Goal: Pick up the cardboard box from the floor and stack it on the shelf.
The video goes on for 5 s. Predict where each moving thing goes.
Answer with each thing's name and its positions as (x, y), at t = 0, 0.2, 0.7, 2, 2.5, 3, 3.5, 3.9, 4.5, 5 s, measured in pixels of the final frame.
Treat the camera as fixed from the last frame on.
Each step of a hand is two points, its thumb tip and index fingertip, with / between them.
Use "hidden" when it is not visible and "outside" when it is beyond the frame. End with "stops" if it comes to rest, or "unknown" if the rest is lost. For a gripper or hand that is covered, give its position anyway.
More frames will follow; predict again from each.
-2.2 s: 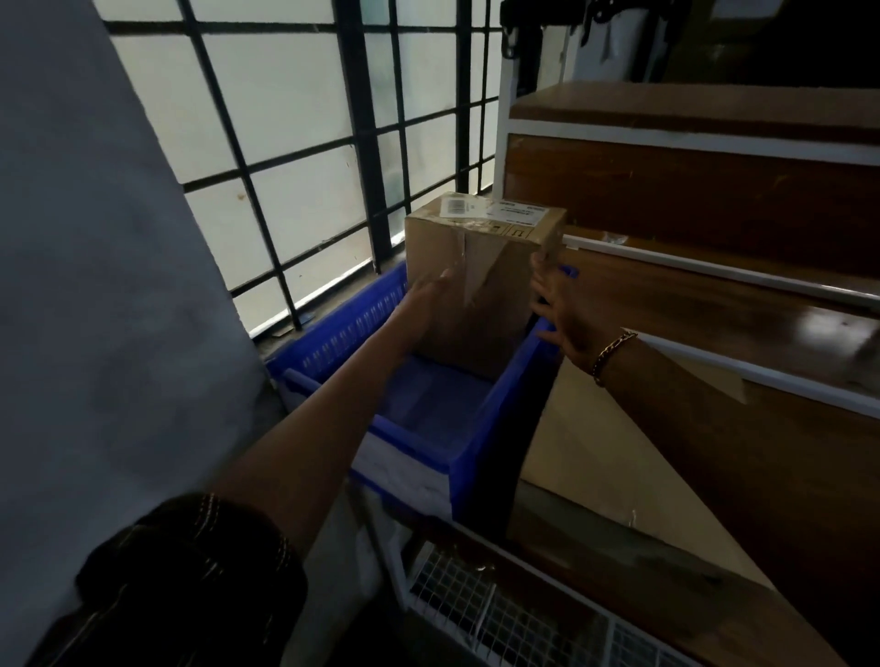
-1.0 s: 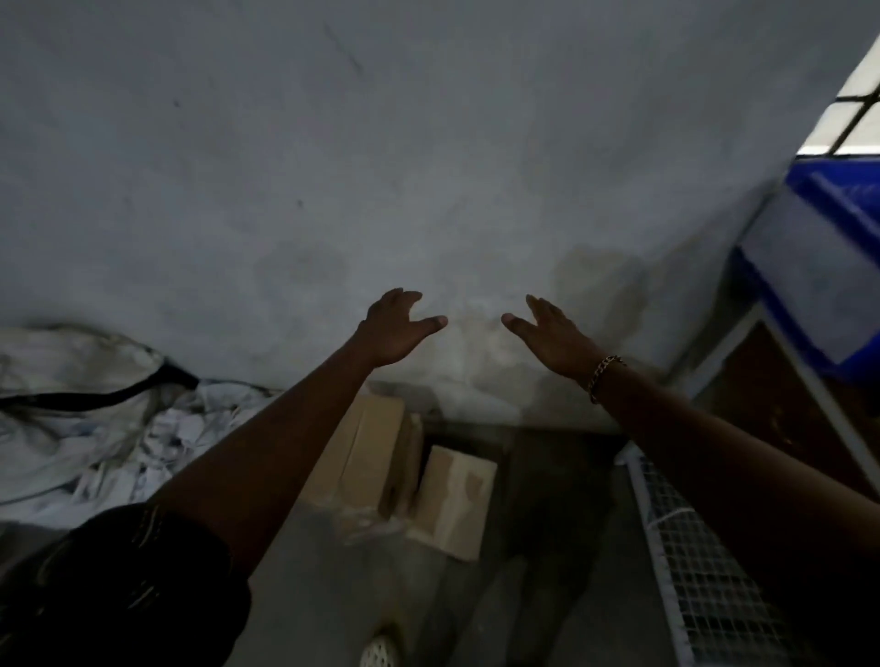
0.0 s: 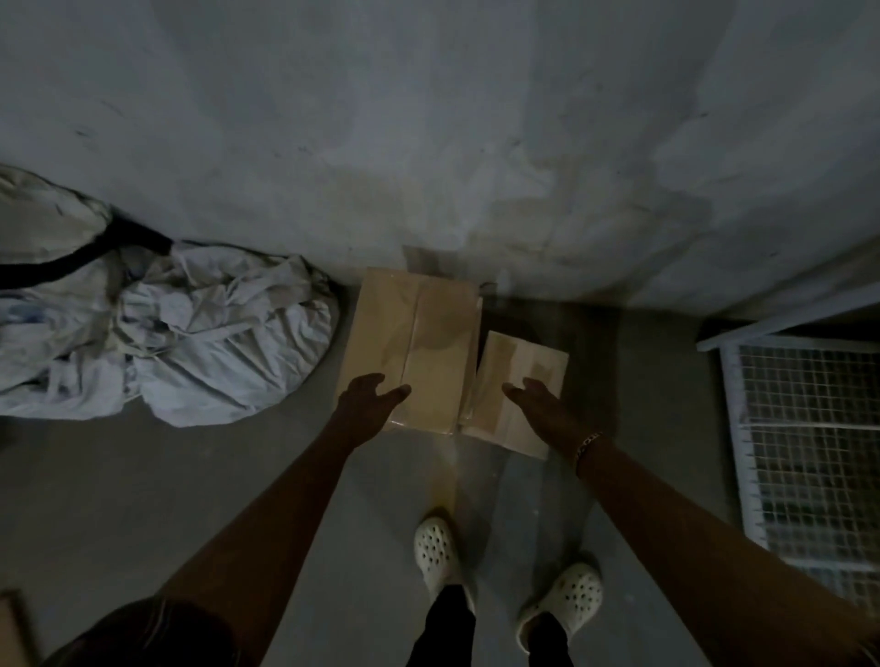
taped PICO cardboard box: (410, 349) (410, 349) (417, 349) outside outside outside outside outside outside outside
left hand: (408, 385)/(382, 376) (401, 379)/(375, 370) (370, 374)/(354, 371) unknown
right hand: (504, 383)/(521, 381) (490, 381)/(505, 381) (451, 385)/(469, 383) unknown

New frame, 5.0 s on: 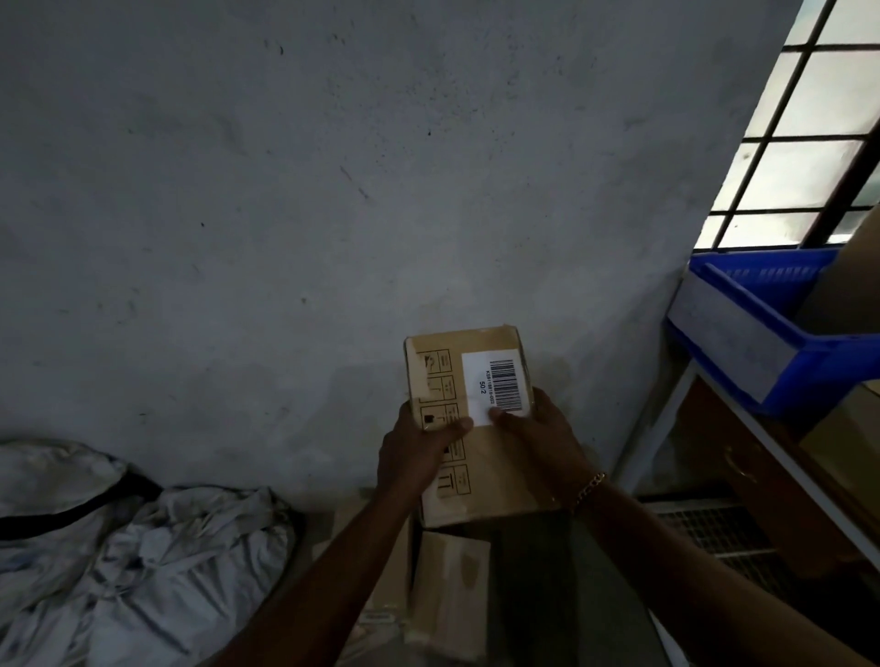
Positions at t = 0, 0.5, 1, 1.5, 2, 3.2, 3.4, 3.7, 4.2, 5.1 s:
taped PICO cardboard box: (476, 424) (477, 451) (464, 434) (469, 463) (463, 452) (435, 420) (422, 431) (436, 397) (426, 380) (433, 417)
left hand: (471, 423)/(437, 406) (430, 428)/(435, 442) (465, 442)/(422, 433) (444, 392)/(406, 405) (449, 396)/(403, 377) (390, 384)/(396, 411) (343, 370)/(384, 407) (365, 429)/(378, 423) (388, 405)/(363, 385) (388, 384)/(343, 369)
right hand: (492, 410)/(504, 394) (522, 384)/(502, 412) (485, 434)/(502, 420) (487, 391)/(506, 396) (471, 387)/(491, 371) (454, 410)/(461, 389) (476, 389)/(463, 395) (500, 367)/(501, 388) (466, 377)/(494, 355) (467, 369)/(488, 361)

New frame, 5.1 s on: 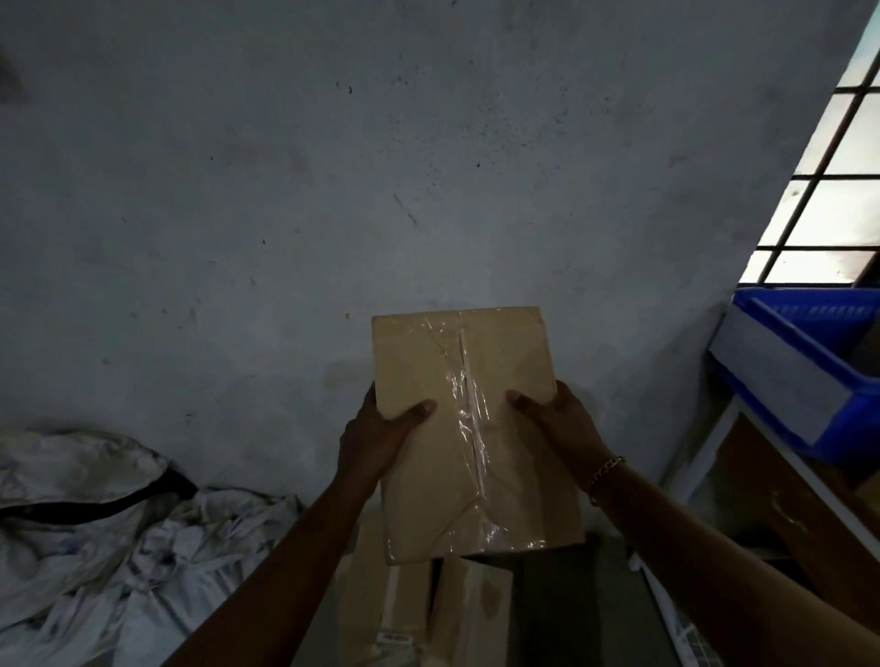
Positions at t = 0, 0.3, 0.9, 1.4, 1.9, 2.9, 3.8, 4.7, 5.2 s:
taped PICO cardboard box: (474, 433) (476, 437) (471, 411) (458, 439) (466, 429) (477, 460) (520, 454) (728, 439) outside
left hand: (435, 398)/(390, 381) (395, 382)/(392, 402) (429, 408)/(410, 394) (365, 366)/(391, 408) (432, 424)/(396, 404) (432, 402)/(396, 400) (462, 413)/(455, 428) (631, 388)/(642, 399) outside
right hand: (510, 388)/(529, 382) (534, 385)/(536, 390) (515, 393)/(516, 384) (566, 370)/(529, 401) (505, 421)/(517, 408) (513, 397)/(525, 400) (575, 449)/(587, 436) outside/(842, 495) outside

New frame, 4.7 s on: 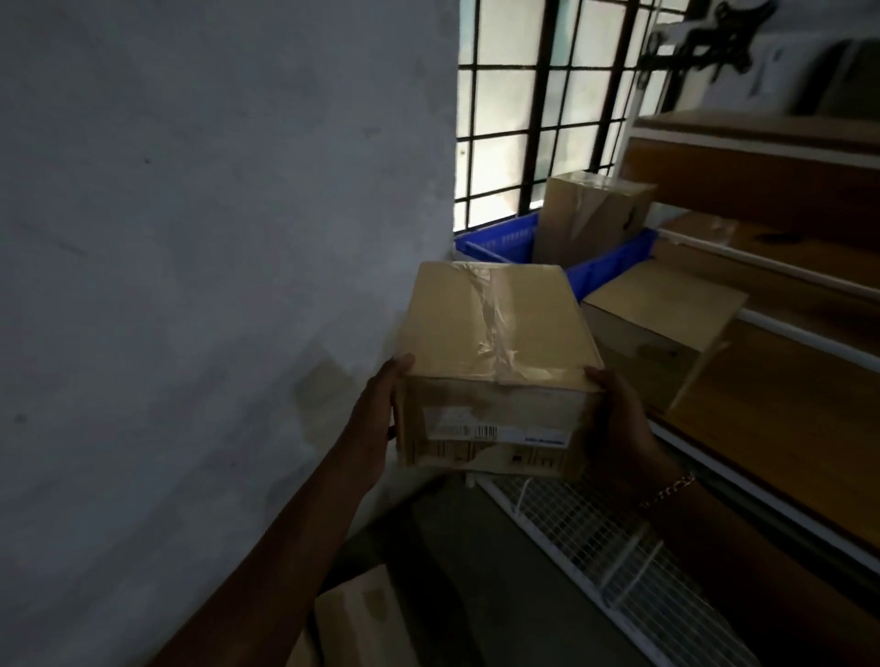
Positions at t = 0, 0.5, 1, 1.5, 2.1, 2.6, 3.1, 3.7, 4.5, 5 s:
taped PICO cardboard box: (495, 364) (688, 289) (727, 253) (692, 223) (668, 216) (657, 216) (658, 219) (658, 221) (659, 223) (633, 247)
left hand: (413, 357)/(425, 361) (564, 286)/(575, 296) (617, 252)/(613, 264) (631, 234)/(629, 241) (617, 225)/(617, 234) (613, 226)/(616, 238) (608, 234)/(622, 247) (603, 248)/(617, 261) (604, 265)/(617, 273) (567, 301)/(539, 286)
right hand: (590, 364)/(568, 370) (758, 323)/(740, 333) (787, 288)/(766, 291) (772, 264)/(754, 267) (739, 251)/(725, 264) (750, 251)/(726, 256) (763, 265)/(720, 266) (755, 277)/(719, 285) (734, 289)/(709, 295) (601, 316)/(646, 302)

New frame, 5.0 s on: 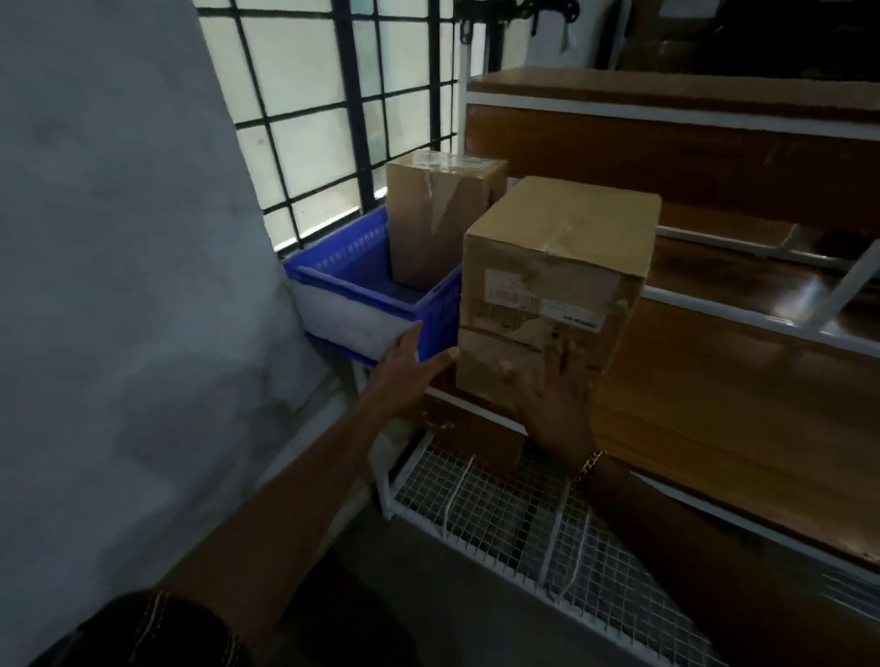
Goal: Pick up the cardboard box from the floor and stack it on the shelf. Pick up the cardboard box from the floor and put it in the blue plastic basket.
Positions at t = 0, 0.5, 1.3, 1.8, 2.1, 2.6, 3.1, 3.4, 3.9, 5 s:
left hand: (450, 348)/(411, 325) (179, 606)/(87, 582) outside outside outside outside outside outside unknown
right hand: (498, 364)/(545, 329) (261, 532)/(288, 463) outside outside outside outside outside outside outside outside

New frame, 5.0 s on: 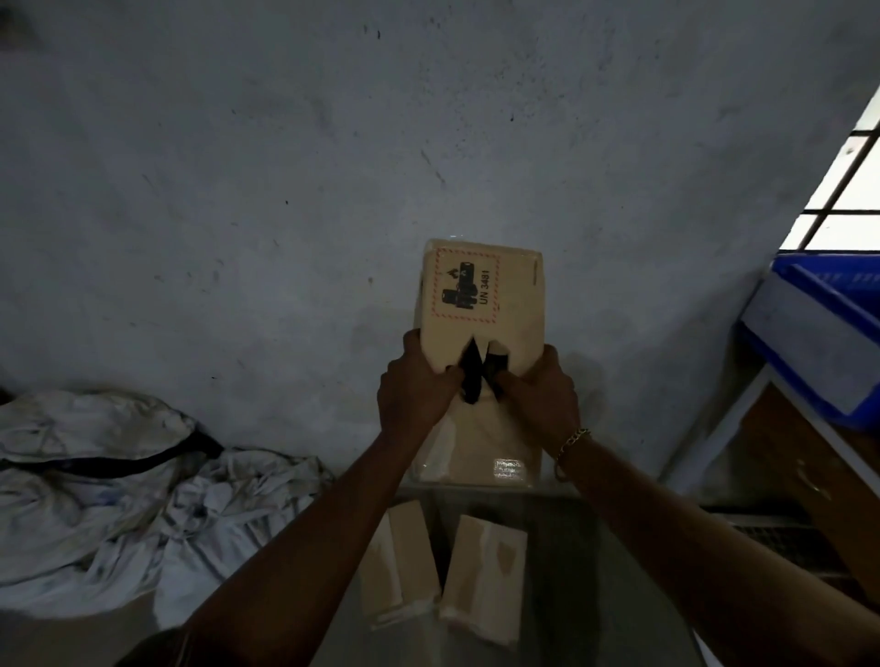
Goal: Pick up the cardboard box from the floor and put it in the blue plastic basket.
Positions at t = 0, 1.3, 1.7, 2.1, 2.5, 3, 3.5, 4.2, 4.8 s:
cardboard box with a torn hole: (478, 363) (495, 407) (533, 399) (552, 385) (622, 386) (753, 390) (860, 344) outside outside
left hand: (466, 368)/(422, 337) (492, 377)/(439, 340) (441, 382)/(452, 404) (468, 374)/(467, 394) (537, 340)/(551, 352) (652, 329)/(659, 330) (742, 288)/(750, 291) (872, 154)/outside outside
right hand: (486, 366)/(530, 344) (498, 380)/(551, 332) (589, 372)/(621, 370) (632, 342)/(633, 356) (746, 373)/(695, 378) outside/(846, 397) outside outside outside

